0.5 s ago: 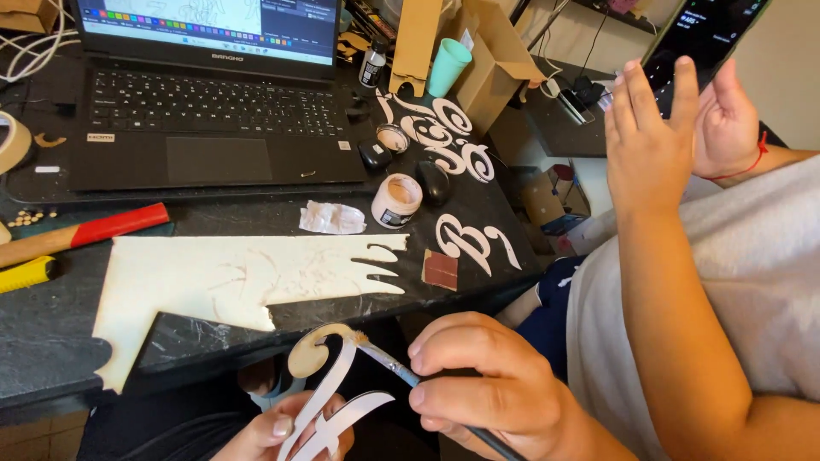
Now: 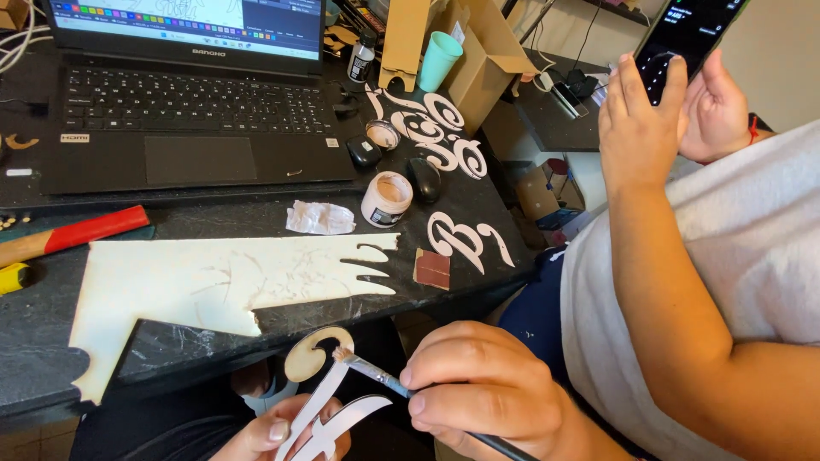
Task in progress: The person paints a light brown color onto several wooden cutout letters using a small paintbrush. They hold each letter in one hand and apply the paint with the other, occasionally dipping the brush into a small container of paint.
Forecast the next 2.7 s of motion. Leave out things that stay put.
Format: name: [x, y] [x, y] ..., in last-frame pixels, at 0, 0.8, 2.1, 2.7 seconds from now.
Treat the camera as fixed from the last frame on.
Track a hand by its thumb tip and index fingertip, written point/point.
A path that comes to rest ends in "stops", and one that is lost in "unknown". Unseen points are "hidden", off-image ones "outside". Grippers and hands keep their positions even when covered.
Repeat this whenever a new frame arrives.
wooden cutout script letter: [320, 393] [309, 392] [288, 340] [287, 340]
small paintbrush with dark handle: [471, 433] [491, 425] [374, 230] [358, 231]
left hand: [291, 424]/[341, 424] [284, 413]/[328, 418] [277, 357]/[309, 358] [280, 355]/[328, 355]
right hand: [417, 417]/[415, 403] [426, 409]/[436, 400] [336, 256]/[342, 249] [324, 256]/[329, 250]

